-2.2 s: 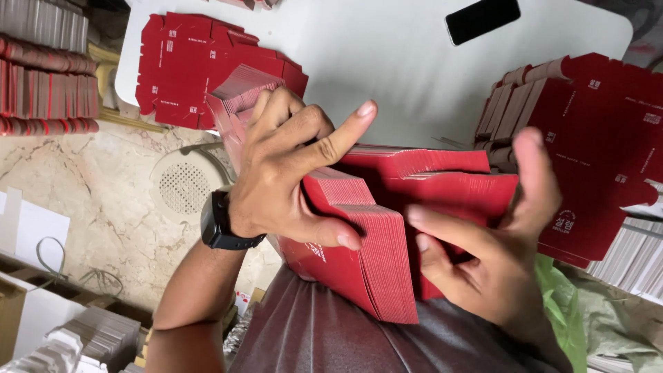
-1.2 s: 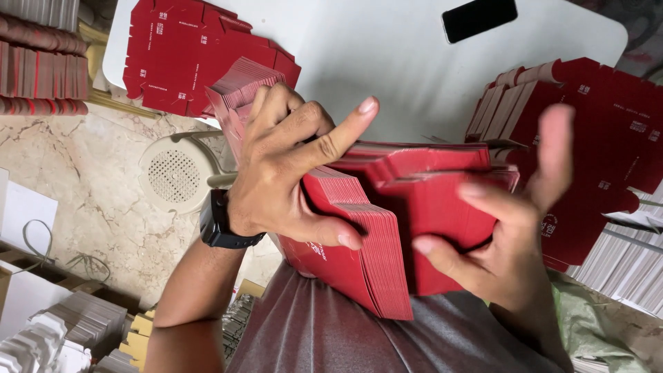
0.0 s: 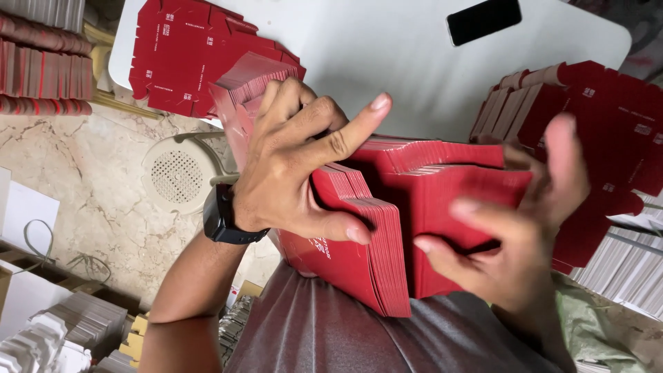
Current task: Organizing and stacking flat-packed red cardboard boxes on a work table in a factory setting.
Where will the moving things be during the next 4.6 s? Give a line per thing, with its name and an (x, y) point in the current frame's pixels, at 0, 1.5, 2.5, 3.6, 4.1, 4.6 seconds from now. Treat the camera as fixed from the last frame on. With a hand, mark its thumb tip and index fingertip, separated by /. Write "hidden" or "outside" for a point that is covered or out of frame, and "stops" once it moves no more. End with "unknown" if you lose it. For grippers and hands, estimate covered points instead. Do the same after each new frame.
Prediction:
bundle of flat red box blanks: (368, 207) (143, 56) outside (210, 59) (176, 77) (159, 76)
thin bunch of flat red box blanks: hidden (34, 281) (522, 113) hidden hidden hidden
left hand: (365, 243)/(378, 106) outside (417, 110)/(414, 17) (171, 46)/(148, 48) (164, 100)/(160, 113) (151, 110)/(158, 114)
right hand: (424, 232)/(460, 216) (247, 44)/(250, 50) (545, 247)/(583, 232) (268, 75)/(302, 93) (223, 60)/(271, 67) (194, 62)/(235, 59)

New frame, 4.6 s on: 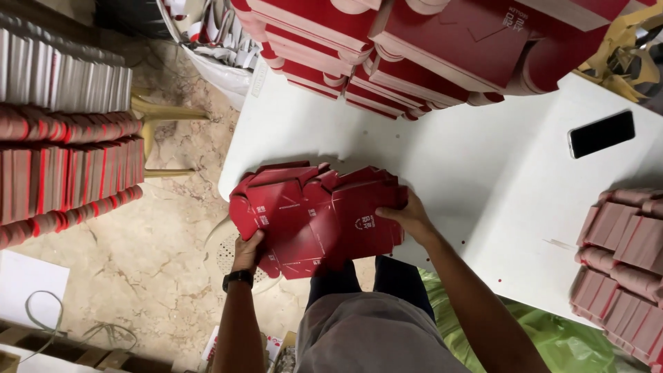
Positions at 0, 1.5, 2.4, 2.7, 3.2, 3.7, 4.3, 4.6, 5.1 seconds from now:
bundle of flat red box blanks: (316, 220) (383, 213) (389, 206) (391, 202) (375, 200) (318, 165) (306, 162) stops
left hand: (268, 228)/(263, 222) (320, 208)/(315, 160) (303, 196)/(311, 164) (305, 196)/(316, 166) (329, 197)/(316, 176) (266, 153)/(245, 147) (368, 182)/(361, 168) (524, 218)/(540, 207) outside
right hand: (363, 210)/(382, 187) (450, 249)/(491, 226) (452, 242)/(477, 217) (453, 239)/(468, 215) (458, 216)/(461, 197) (391, 168)/(398, 171) (594, 357)/(587, 362) (640, 344)/(621, 338) (650, 345)/(645, 337)

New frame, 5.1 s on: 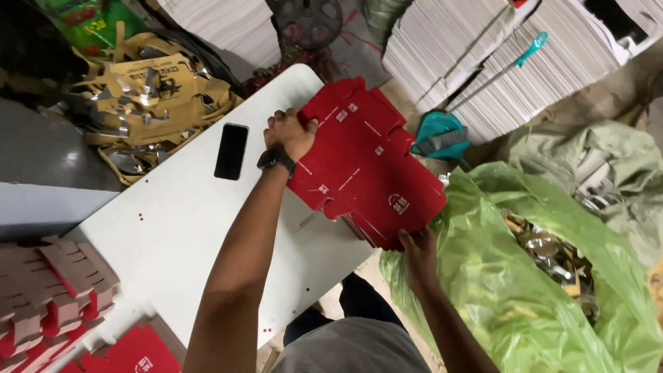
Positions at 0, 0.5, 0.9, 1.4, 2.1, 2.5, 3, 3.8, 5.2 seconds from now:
bundle of flat red box blanks: (365, 166) (373, 227) (289, 250) (247, 302) (245, 298) (209, 316) outside outside outside
left hand: (317, 123)/(296, 116) (315, 219)/(306, 204) (229, 287)/(214, 278) (210, 337)/(176, 336) (204, 340)/(161, 330) (128, 337)/(125, 339) outside outside outside
right hand: (395, 228)/(405, 215) (445, 236)/(442, 229) (379, 254)/(386, 223) (309, 255)/(308, 228) (320, 247)/(313, 224) (323, 265)/(319, 245) (247, 321)/(241, 299) outside outside

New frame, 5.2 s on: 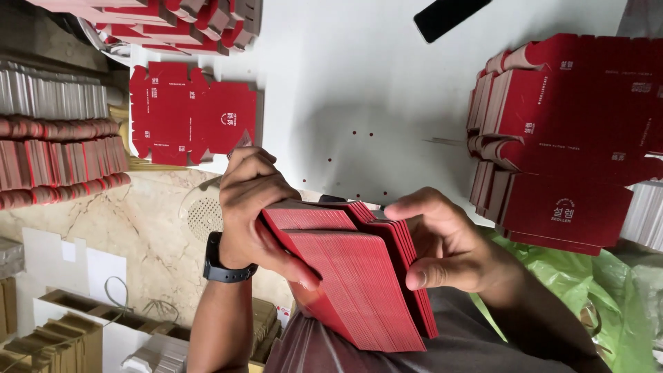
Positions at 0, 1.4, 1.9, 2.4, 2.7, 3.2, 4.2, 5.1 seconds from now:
bundle of flat red box blanks: (352, 269) (280, 252) (257, 231) (314, 247) (355, 262) (387, 280) (256, 269) (252, 277)
left hand: (314, 293)/(294, 205) (266, 286)/(277, 166) (249, 262)/(269, 146) (303, 282)/(308, 159) (340, 303)/(338, 179) (373, 325)/(369, 197) (245, 309)/(248, 196) (246, 313)/(243, 203)
right hand: (413, 283)/(389, 218) (343, 288)/(341, 233) (306, 288)/(331, 232) (376, 287)/(384, 233) (422, 296)/(430, 245) (457, 312)/(456, 259) (312, 308)/(325, 268) (307, 315)/(321, 264)

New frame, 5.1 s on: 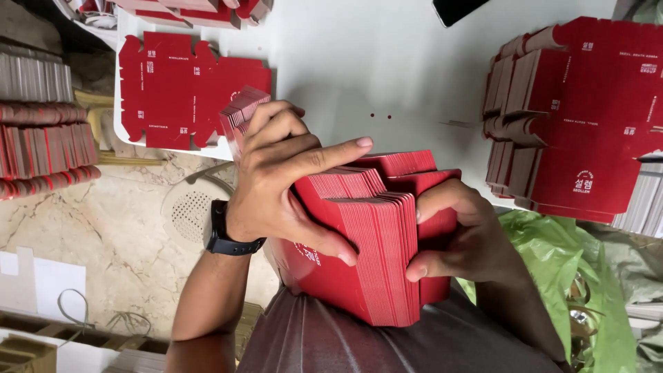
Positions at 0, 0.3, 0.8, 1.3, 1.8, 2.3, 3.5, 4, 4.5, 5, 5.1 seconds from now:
bundle of flat red box blanks: (354, 234) (400, 243) (451, 252) (409, 248) (349, 223) (322, 206) (447, 229) (434, 217) (369, 201) (350, 185) (354, 185)
left hand: (357, 271)/(361, 145) (403, 281)/(401, 157) (455, 288)/(450, 167) (415, 285)/(416, 161) (355, 263)/(369, 126) (325, 245)/(349, 113) (457, 268)/(454, 131) (444, 262)/(452, 121) (374, 246)/(386, 104) (354, 230)/(369, 83) (356, 229)/(370, 80)
right hand: (412, 273)/(419, 220) (462, 274)/(456, 224) (505, 252)/(487, 237) (460, 284)/(455, 230) (406, 233)/(405, 212) (366, 256)/(383, 197) (482, 285)/(482, 203) (466, 259)/(476, 198) (403, 242)/(414, 188) (392, 216)/(455, 155) (393, 216)/(401, 173)

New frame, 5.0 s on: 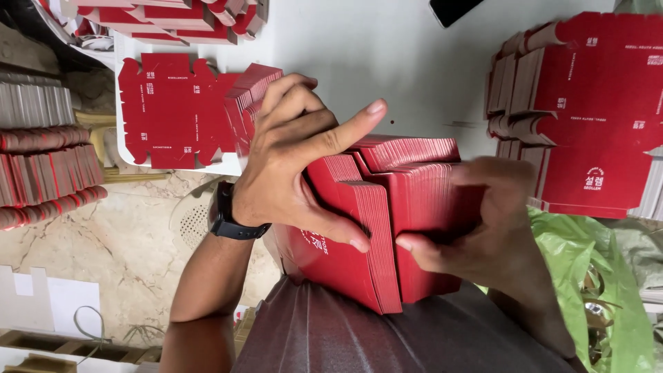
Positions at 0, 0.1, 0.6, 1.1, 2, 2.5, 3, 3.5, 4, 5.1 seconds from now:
bundle of flat red box blanks: (363, 212) (366, 210) (423, 222) (509, 240) (511, 251) (401, 251) (316, 236) (316, 226) (382, 231) outside
left hand: (369, 257)/(376, 111) (372, 256)/(377, 109) (454, 259)/(468, 128) (514, 289)/(524, 156) (527, 284)/(542, 157) (409, 280)/(421, 160) (336, 248)/(349, 138) (336, 231)/(359, 141) (431, 217)/(458, 140) outside
right hand: (406, 238)/(468, 177) (406, 237)/(412, 194) (467, 259)/(488, 205) (537, 279)/(546, 225) (532, 298)/(552, 234) (435, 281)/(455, 231) (368, 257)/(373, 251) (365, 248)/(368, 241) (438, 216)/(419, 191) outside

